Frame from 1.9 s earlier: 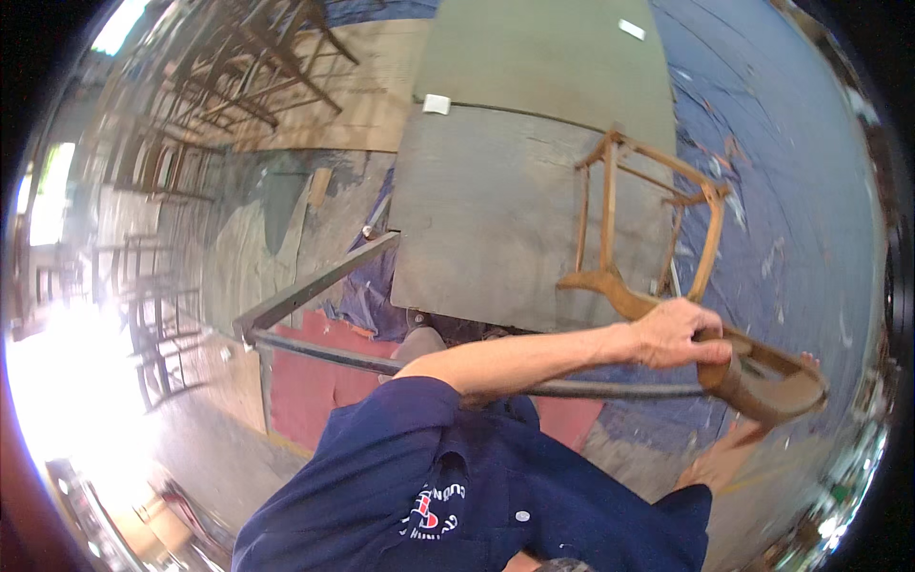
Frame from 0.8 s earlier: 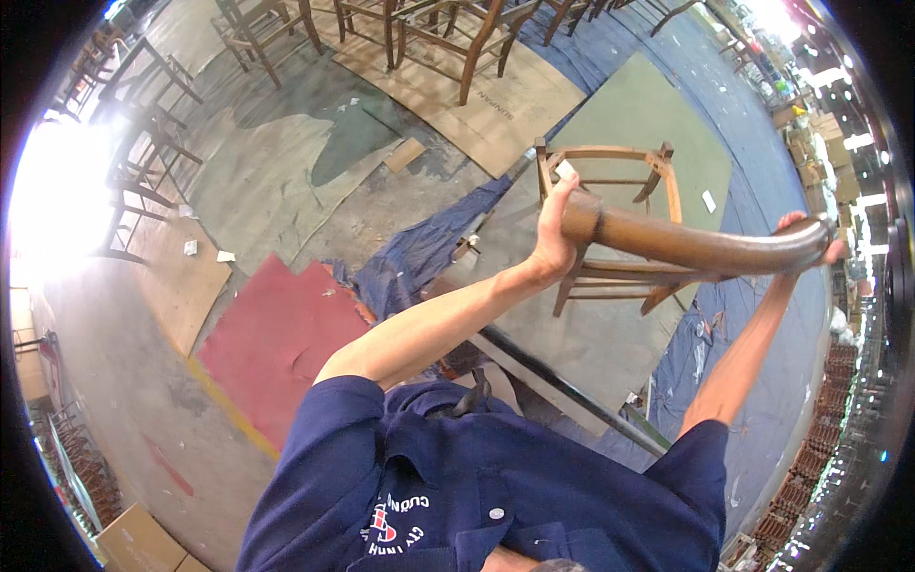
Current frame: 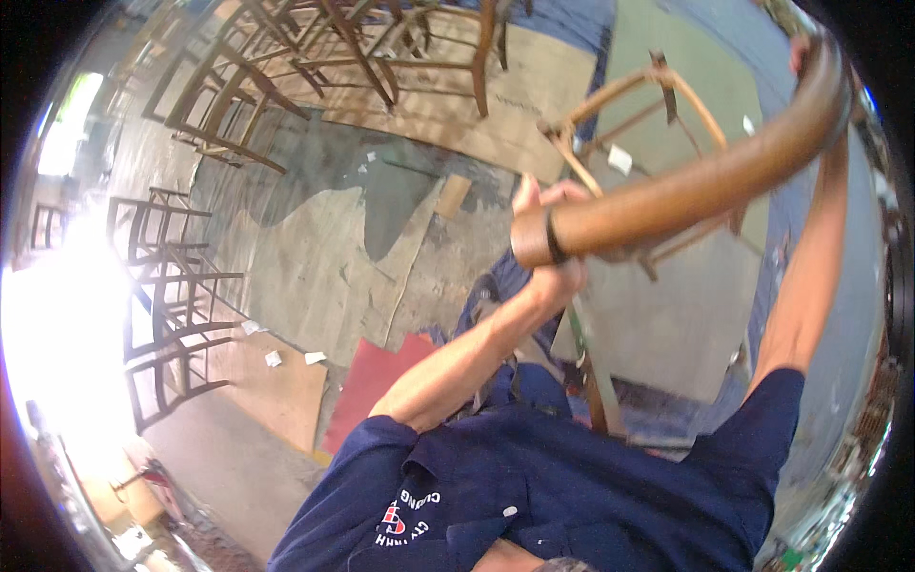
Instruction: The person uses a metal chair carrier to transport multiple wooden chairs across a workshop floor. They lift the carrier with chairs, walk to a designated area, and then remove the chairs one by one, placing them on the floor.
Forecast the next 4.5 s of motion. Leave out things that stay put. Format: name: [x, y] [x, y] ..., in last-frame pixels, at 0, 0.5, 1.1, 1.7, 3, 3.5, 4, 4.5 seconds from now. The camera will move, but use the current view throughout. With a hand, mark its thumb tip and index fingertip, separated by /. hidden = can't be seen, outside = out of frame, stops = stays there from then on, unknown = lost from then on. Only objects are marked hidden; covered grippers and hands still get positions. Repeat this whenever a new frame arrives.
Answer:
wooden chair frame without a seat: [658, 179] [394, 119] [222, 155] [251, 119] [293, 119] stops
left hand: [512, 186]/[579, 205] [350, 205]/[397, 209] [200, 188]/[223, 190] [222, 160]/[238, 155] [297, 185]/[299, 199] [343, 302]/[354, 310] [367, 388]/[378, 383] [442, 313]/[446, 310]

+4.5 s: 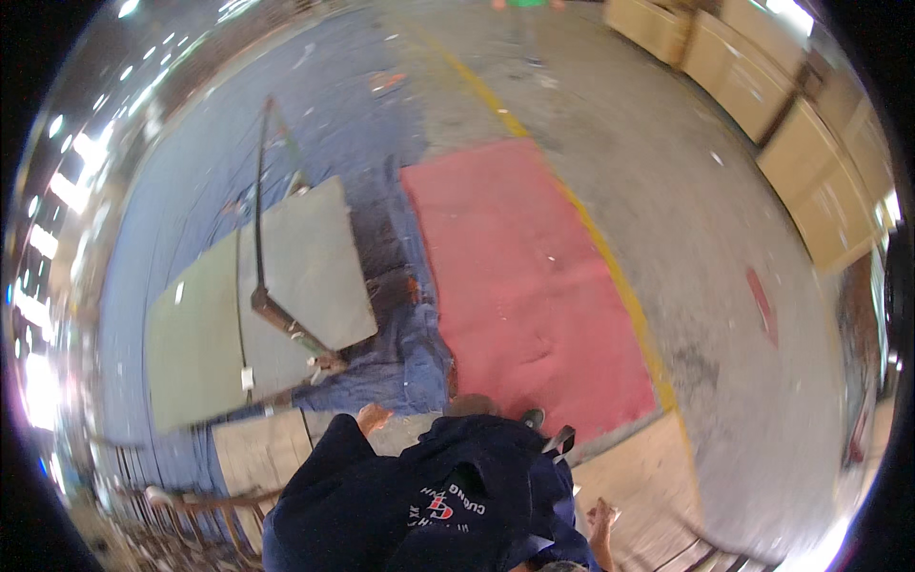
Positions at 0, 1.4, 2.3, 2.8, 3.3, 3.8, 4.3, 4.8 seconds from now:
left hand: [386, 421]/[384, 419] [403, 9]/[411, 17] [308, 4]/outside [238, 130]/[230, 143] [257, 210]/[264, 227] [262, 217]/[267, 240] [261, 220]/[266, 237] [258, 236]/[262, 251]
right hand: [599, 501]/[596, 506] [508, 169]/[513, 172] [428, 113]/[432, 115] [262, 97]/[260, 97] [268, 156]/[266, 158] [256, 132]/[259, 130] [252, 128]/[256, 125] [259, 124]/[262, 122]

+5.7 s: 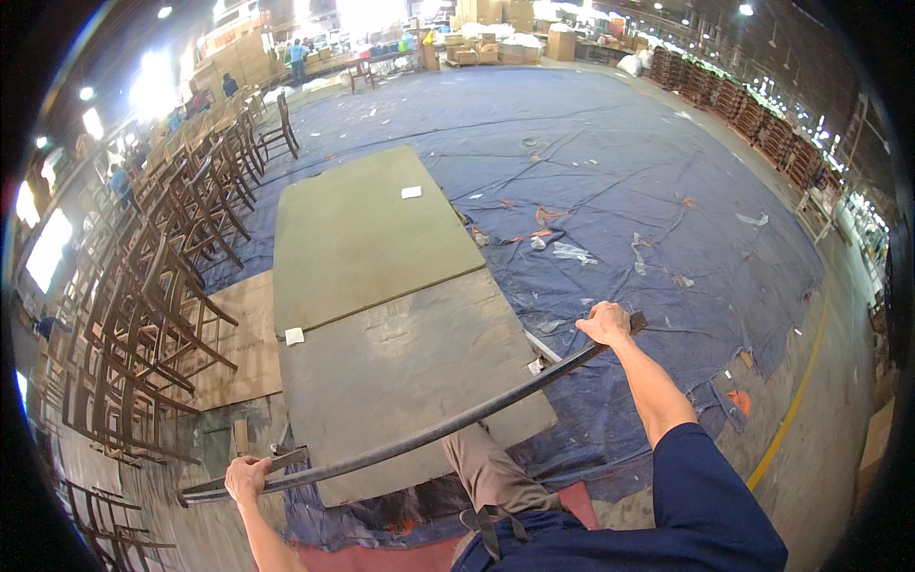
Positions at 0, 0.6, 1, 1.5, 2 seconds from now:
left hand: [267, 461]/[261, 467] [277, 464]/[267, 469] [271, 450]/[265, 455] [279, 450]/[274, 451] [289, 450]/[283, 451]
right hand: [583, 324]/[592, 322] [583, 323]/[596, 320] [580, 301]/[596, 298] [591, 294]/[603, 294] [584, 299]/[606, 296]

